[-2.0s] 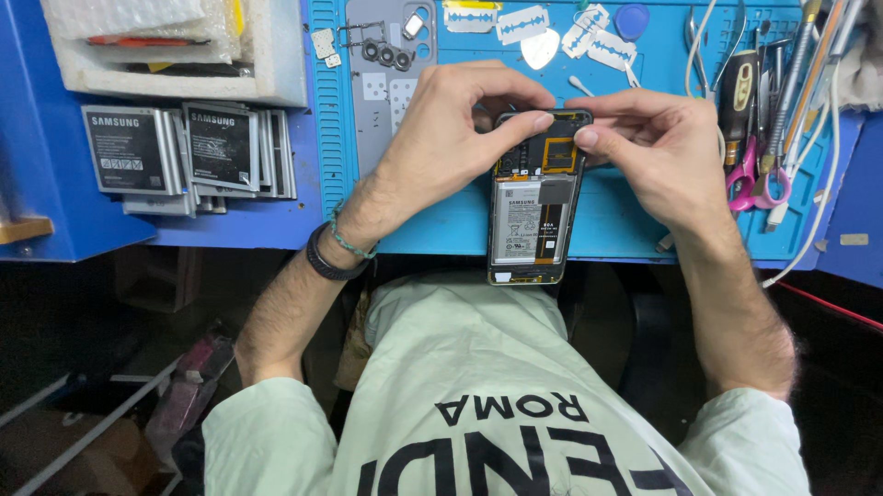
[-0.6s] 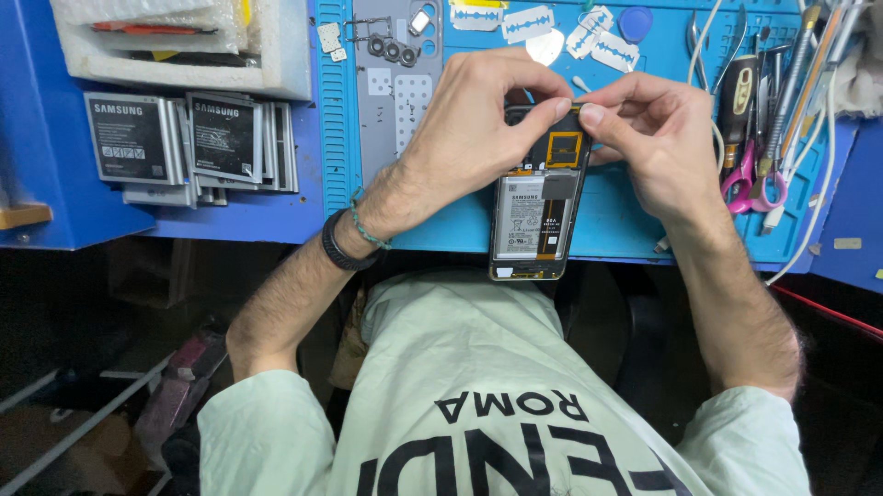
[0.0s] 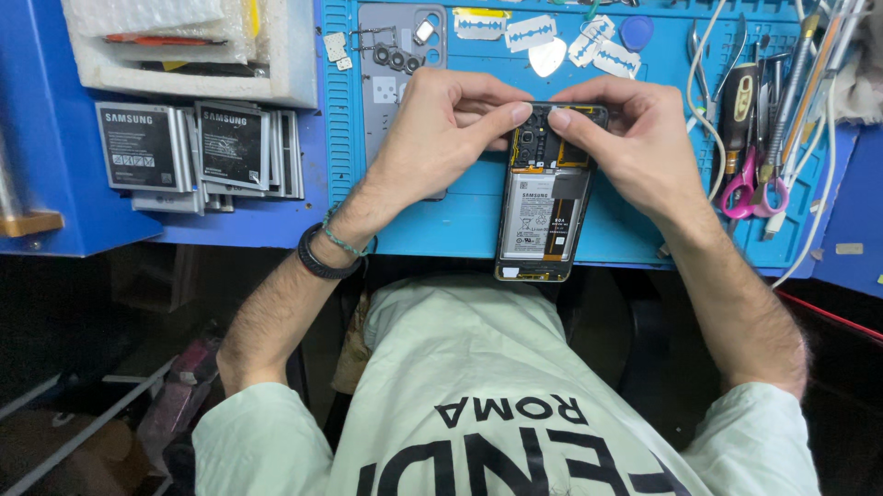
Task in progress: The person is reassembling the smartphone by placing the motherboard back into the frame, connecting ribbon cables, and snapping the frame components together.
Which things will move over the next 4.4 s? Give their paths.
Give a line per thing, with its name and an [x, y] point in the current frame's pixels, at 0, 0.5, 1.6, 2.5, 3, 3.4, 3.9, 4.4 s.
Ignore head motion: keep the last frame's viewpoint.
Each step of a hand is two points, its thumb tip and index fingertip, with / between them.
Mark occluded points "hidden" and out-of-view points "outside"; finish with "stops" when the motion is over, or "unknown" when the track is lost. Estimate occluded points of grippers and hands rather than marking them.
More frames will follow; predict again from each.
opened Samsung smartphone with exposed battery: [550, 192] [550, 192] [568, 162] [561, 138] [563, 148] [566, 159] [572, 183] [559, 145]
left hand: [529, 111]/[538, 109] [529, 99]/[522, 118] [536, 110]/[529, 120] [526, 105]/[518, 119] [528, 90]/[523, 110] [514, 77]/[533, 88] [530, 92]/[540, 117] [496, 67]/[516, 77]
right hand: [552, 113]/[550, 104] [549, 110]/[557, 111] [583, 81]/[582, 41] [613, 80]/[577, 77] [633, 76]/[594, 103] [627, 71]/[589, 95] [600, 51]/[581, 68] [593, 92]/[586, 81]

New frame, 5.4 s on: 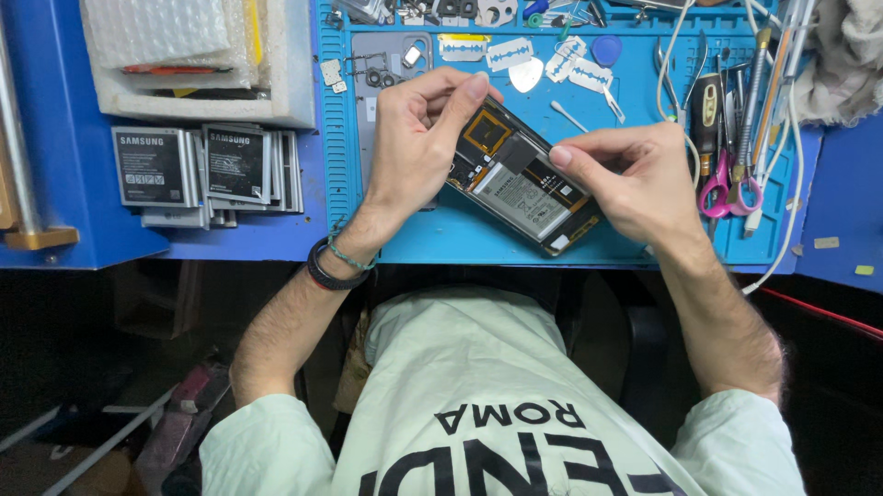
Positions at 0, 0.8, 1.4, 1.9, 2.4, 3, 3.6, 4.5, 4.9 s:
opened Samsung smartphone with exposed battery: [517, 174] [508, 127] [542, 108] [535, 109] [533, 165] [541, 175] [528, 188] stops
left hand: [484, 80]/[498, 106] [396, 36]/[474, 46] [524, 149]/[530, 158] [549, 194]/[552, 196] [473, 202]/[484, 102] [471, 217]/[489, 125] [471, 227]/[478, 125] [489, 232]/[471, 138] [489, 231]/[471, 140]
right hand: [553, 151]/[553, 151] [605, 129]/[594, 129] [639, 134]/[621, 127] [628, 134]/[613, 128] [611, 124]/[602, 126] [615, 135]/[620, 138] [616, 135]/[619, 135] [509, 214]/[502, 207] [510, 217]/[504, 210]

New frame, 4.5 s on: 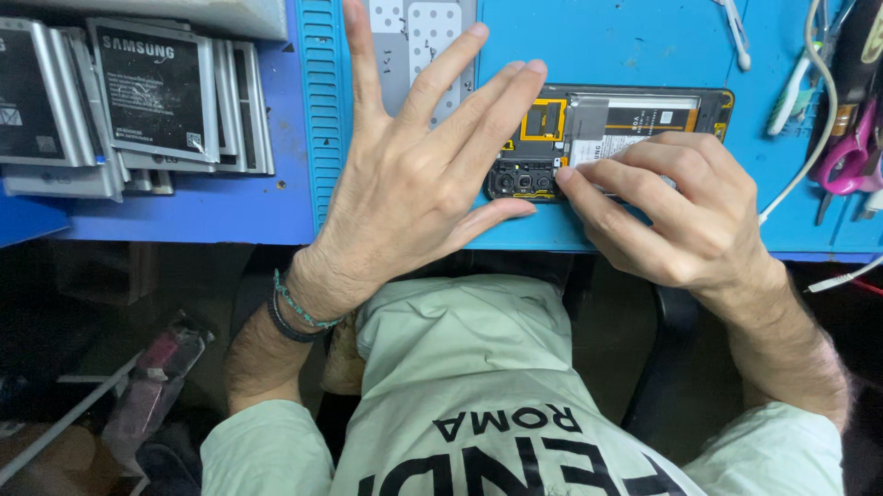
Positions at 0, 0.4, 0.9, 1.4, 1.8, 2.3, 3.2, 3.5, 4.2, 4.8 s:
right hand: [575, 184]/[566, 173] [581, 189]/[569, 178] [581, 200]/[568, 175] [558, 208]/[560, 179] [595, 206]/[578, 180] [580, 203]/[557, 180] [590, 211]/[563, 188] [591, 214]/[564, 189] [566, 202]/[558, 185] [577, 205]/[557, 184]

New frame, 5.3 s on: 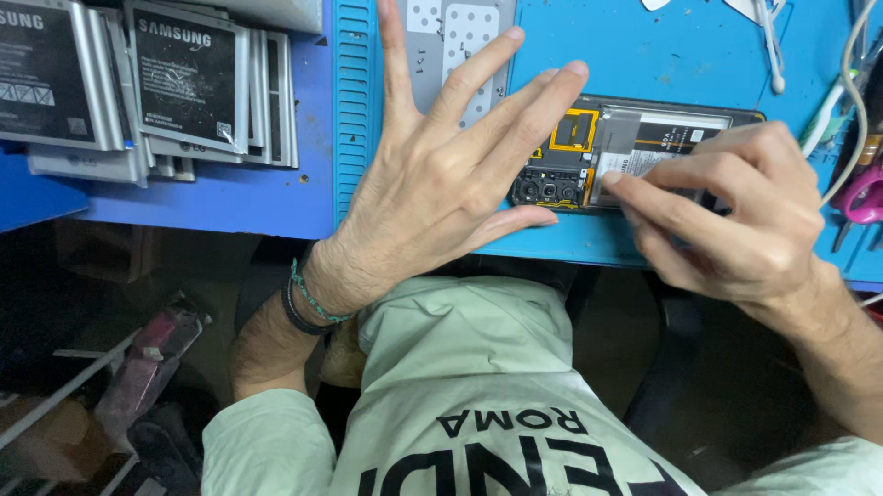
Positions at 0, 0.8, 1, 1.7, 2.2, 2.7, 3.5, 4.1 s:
left hand: [558, 221]/[581, 70] [557, 223]/[580, 69] [555, 224]/[579, 70] [558, 219]/[589, 69] [594, 205]/[583, 184] [567, 195]/[588, 182] [535, 217]/[565, 86] [542, 211]/[561, 83]
right hand: [639, 195]/[616, 175] [598, 200]/[599, 191] [600, 198]/[597, 191] [664, 213]/[639, 185] [760, 195]/[739, 178] [861, 176]/[853, 149] [712, 200]/[721, 176] [648, 249]/[719, 130]

